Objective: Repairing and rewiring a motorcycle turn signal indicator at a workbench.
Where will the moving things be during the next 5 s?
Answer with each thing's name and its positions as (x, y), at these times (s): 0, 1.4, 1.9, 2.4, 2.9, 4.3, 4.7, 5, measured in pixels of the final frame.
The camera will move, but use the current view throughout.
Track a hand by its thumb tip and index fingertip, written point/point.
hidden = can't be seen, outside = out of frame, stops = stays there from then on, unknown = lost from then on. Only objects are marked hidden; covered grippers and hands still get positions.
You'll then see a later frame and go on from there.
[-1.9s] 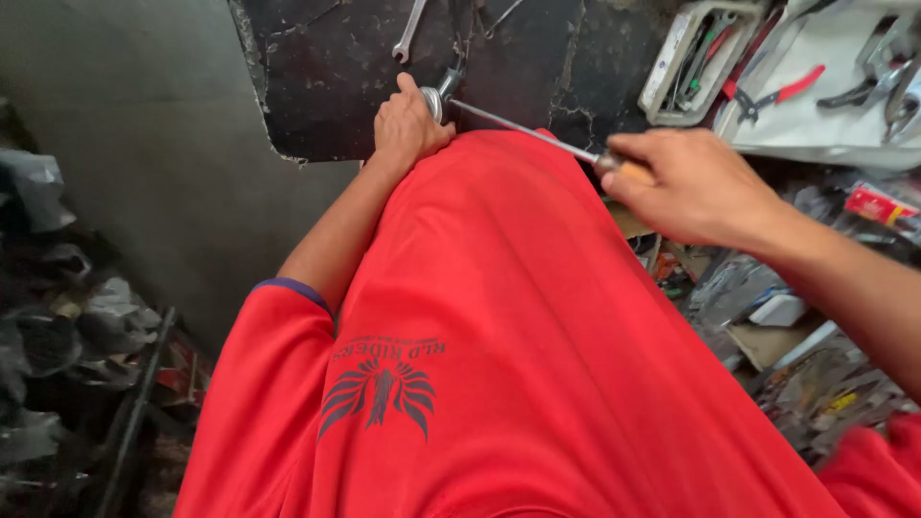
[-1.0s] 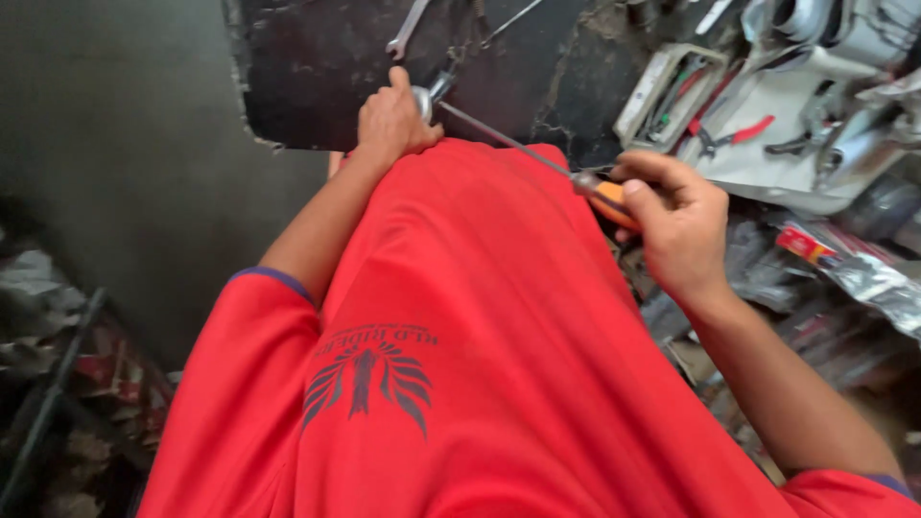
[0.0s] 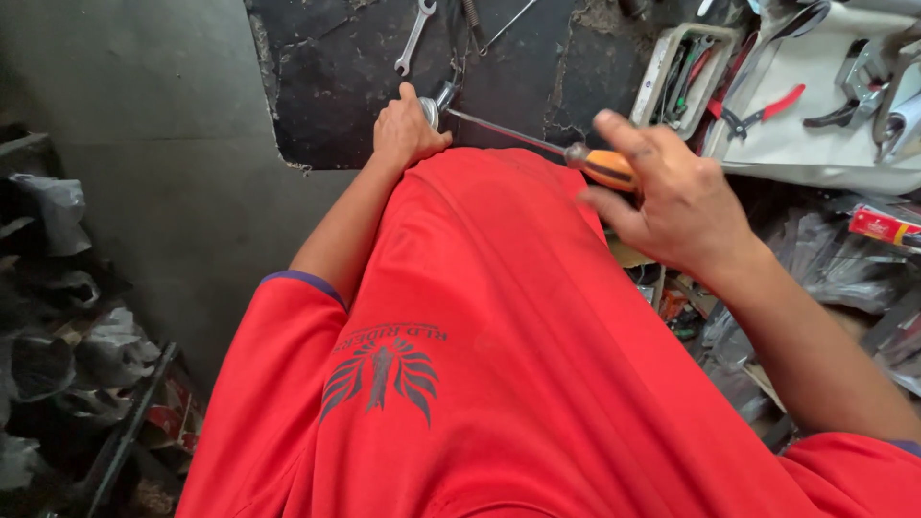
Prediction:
black turn signal with clear lens and wire: (433, 109) (428, 102) (429, 97) (424, 84) (444, 68) (518, 97) (531, 103) (538, 106)
long orange-handled screwdriver: (561, 151) (574, 157) (584, 156) (671, 135) (614, 136) (655, 129) stops
black rubber mounting stem: hidden hidden hidden hidden hidden (545, 50) (568, 53) (583, 61)
left hand: (448, 137)/(408, 103) (446, 129)/(405, 94) (447, 125)/(405, 90) (452, 109)/(406, 79) (480, 80)/(437, 60) (548, 113)/(507, 94) (570, 121)/(534, 77) (570, 131)/(534, 80)
right hand: (591, 193)/(599, 132) (590, 196)/(602, 134) (609, 177)/(617, 118) (692, 167)/(706, 141) (617, 158)/(628, 140) (603, 52)/(604, 46) (573, 60)/(556, 36) (599, 42)/(574, 40)

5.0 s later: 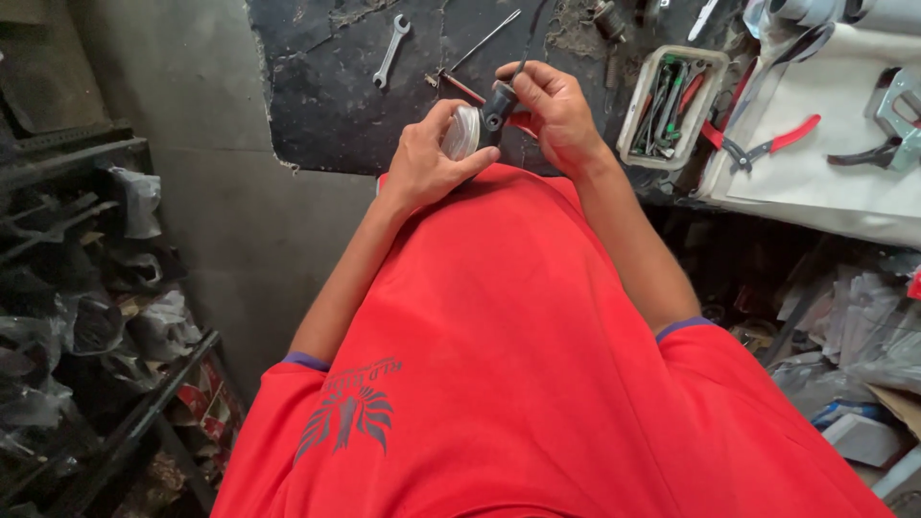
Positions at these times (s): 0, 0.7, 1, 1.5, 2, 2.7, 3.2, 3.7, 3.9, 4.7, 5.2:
black turn signal with clear lens and wire: (468, 132) (466, 135) (461, 130) (469, 133) (467, 154) (407, 154) (412, 157) (421, 163) (430, 162) (468, 145) (474, 147)
black rubber mounting stem: (507, 92) (508, 96) (509, 83) (516, 83) (610, 14) (606, 38) (592, 75) (588, 141) (592, 176) (638, 213) (638, 182)
left hand: (493, 154)/(466, 110) (489, 161)/(460, 123) (485, 157)/(459, 112) (495, 159)/(463, 117) (488, 182)/(465, 132) (428, 164)/(408, 128) (434, 168)/(416, 131) (441, 181)/(429, 137) (449, 182)/(439, 135) (483, 168)/(478, 118) (492, 166)/(484, 118)
right hand: (521, 75)/(502, 75) (521, 79)/(506, 84) (525, 74)/(502, 74) (527, 74)/(514, 63) (639, 1)/(618, 0) (585, 58)/(616, 2) (567, 99)/(603, 43) (568, 173)/(610, 112) (573, 213)/(613, 148) (650, 242)/(662, 188) (687, 178)/(627, 189)

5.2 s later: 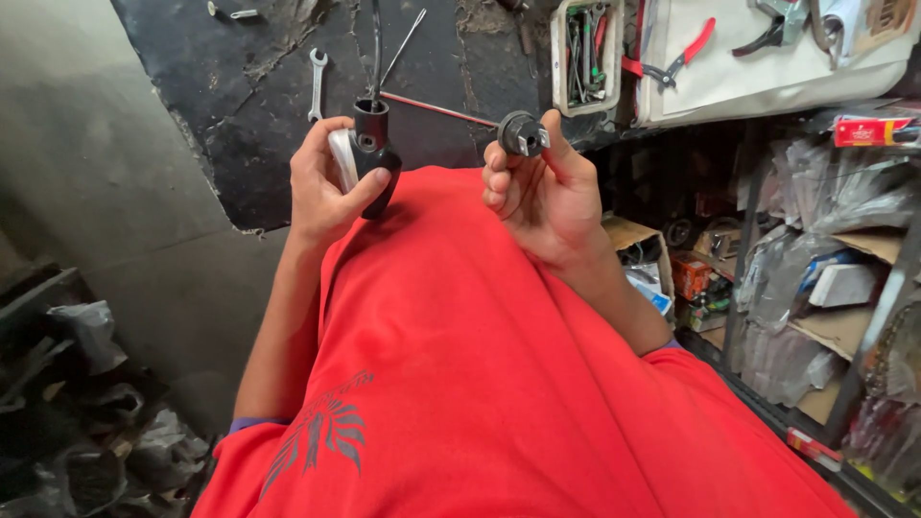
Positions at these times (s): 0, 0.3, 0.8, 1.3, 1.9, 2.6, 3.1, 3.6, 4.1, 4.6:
black turn signal with clear lens and wire: (363, 160) (358, 161) (356, 159) (369, 164) (376, 170) (373, 155) (379, 136) (376, 121) (337, 113) (297, 121)
long orange-handled screwdriver: (475, 119) (475, 119) (475, 119) (475, 119) (475, 119) (475, 119) (475, 119) (470, 107) (467, 101) (465, 97)
black rubber mounting stem: (521, 135) (505, 145) (509, 127) (470, 82) (457, 89) hidden hidden hidden hidden (454, 87)
left hand: (387, 171)/(362, 129) (382, 172)/(356, 130) (379, 170)/(353, 127) (392, 173)/(365, 130) (402, 181)/(368, 138) (414, 170)/(341, 112) (422, 157)/(346, 105) (410, 160)/(344, 97) (377, 124)/(322, 84) (311, 131)/(302, 97)
right hand: (564, 115)/(512, 145) (513, 166)/(528, 120) (504, 150)/(539, 88) (474, 76)/(476, 63) (467, 81)/(475, 75) (434, 86)/(430, 73) (470, 59)/(457, 61) (454, 76)/(434, 43) (424, 111)/(411, 110) (475, 118)/(483, 95)

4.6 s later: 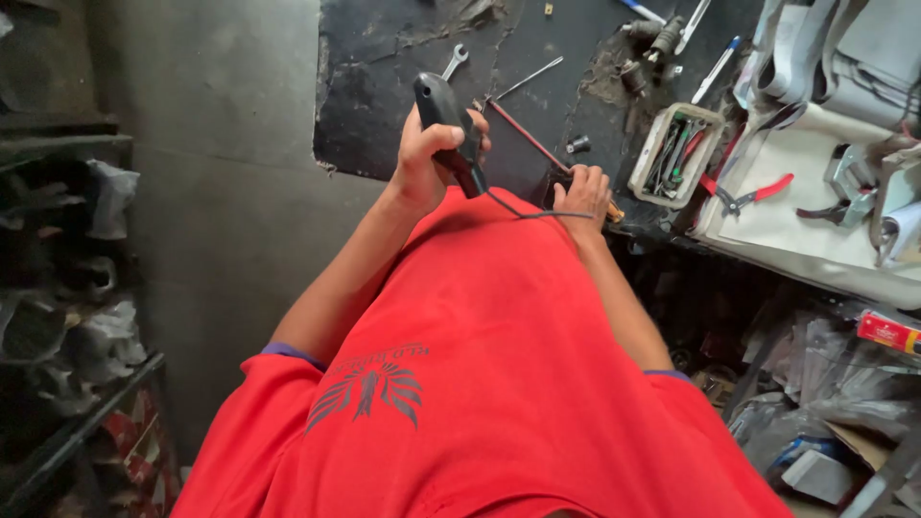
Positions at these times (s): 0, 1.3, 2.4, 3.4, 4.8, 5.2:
black turn signal with clear lens and wire: (445, 121) (399, 101) (419, 118) (418, 124) stops
long orange-handled screwdriver: (561, 165) (556, 250) (543, 277) (554, 234) (610, 244) (597, 240)
left hand: (454, 134)/(457, 104) (411, 122)/(406, 100) (421, 139)/(412, 107) (422, 145)/(414, 118) (432, 142)/(430, 129) (432, 145)/(425, 133)
right hand: (556, 186)/(573, 171) (572, 296)/(572, 258) (553, 311)/(551, 280) (594, 276)/(607, 254) (659, 314)/(706, 299) (646, 301)/(694, 287)

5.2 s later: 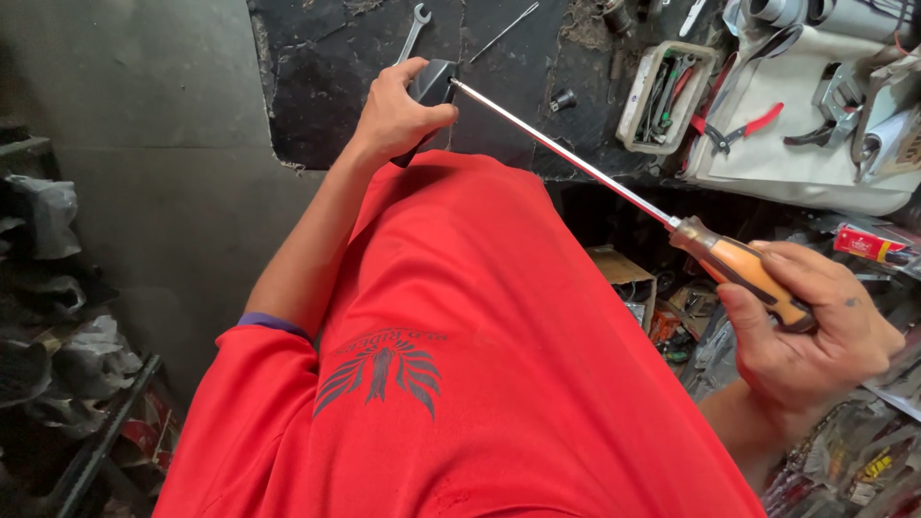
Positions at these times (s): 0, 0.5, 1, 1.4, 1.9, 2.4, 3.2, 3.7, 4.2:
black turn signal with clear lens and wire: (432, 85) (434, 84) (430, 86) (426, 86) (438, 124) (434, 126) (434, 128) (437, 123) (437, 119)
long orange-handled screwdriver: (662, 216) (645, 215) (633, 212) (623, 208) (601, 202) (579, 163) (584, 153) stops
left hand: (445, 111)/(432, 95) (447, 110)/(429, 74) (444, 114)/(426, 78) (435, 113)/(417, 83) (446, 150)/(425, 123) (446, 150)/(419, 120) (445, 149)/(424, 134) (447, 145)/(423, 127) (446, 142)/(423, 126)
right hand: (722, 279)/(774, 261) (694, 276)/(744, 257) (676, 272)/(721, 241) (666, 259)/(692, 230) (632, 215)/(614, 220) (600, 168)/(598, 180) (617, 182)/(617, 153) (623, 178)/(626, 146) (628, 176)/(656, 119)

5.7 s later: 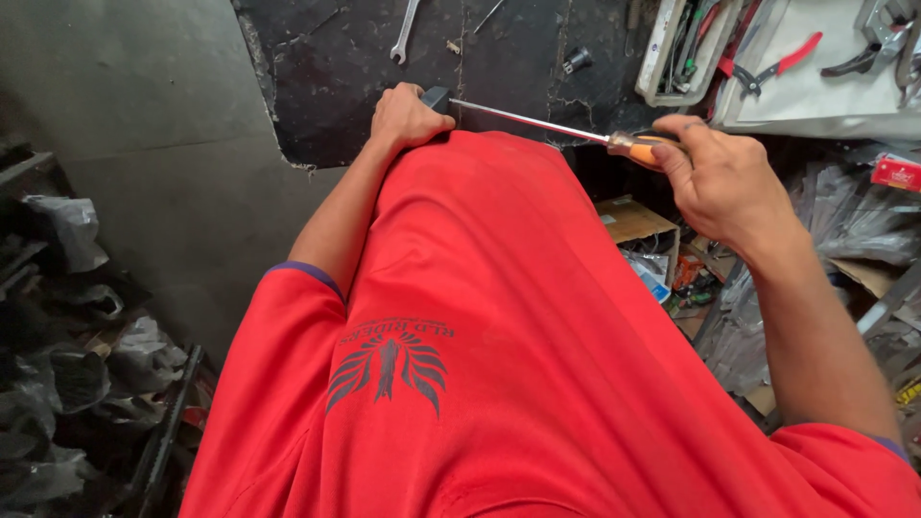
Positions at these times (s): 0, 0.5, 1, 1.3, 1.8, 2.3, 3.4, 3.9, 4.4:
black turn signal with clear lens and wire: (435, 99) (433, 95) (432, 94) (431, 92) (427, 91) (425, 85) stops
long orange-handled screwdriver: (597, 138) (597, 131) (593, 133) (596, 135) (592, 124) (600, 114) (601, 105) (598, 106) (603, 99)
left hand: (447, 123)/(420, 104) (445, 121)/(420, 102) (444, 118)/(419, 99) (443, 117)/(419, 97) (441, 113)/(414, 91) (439, 110)/(416, 99) stops
right hand: (647, 150)/(664, 115) (639, 163)/(669, 95) (651, 151)/(665, 102) (642, 154)/(660, 100) (642, 144)/(653, 96) (647, 136)/(664, 73) (662, 127)/(673, 70) (654, 124)/(670, 68) (664, 114)/(676, 67)

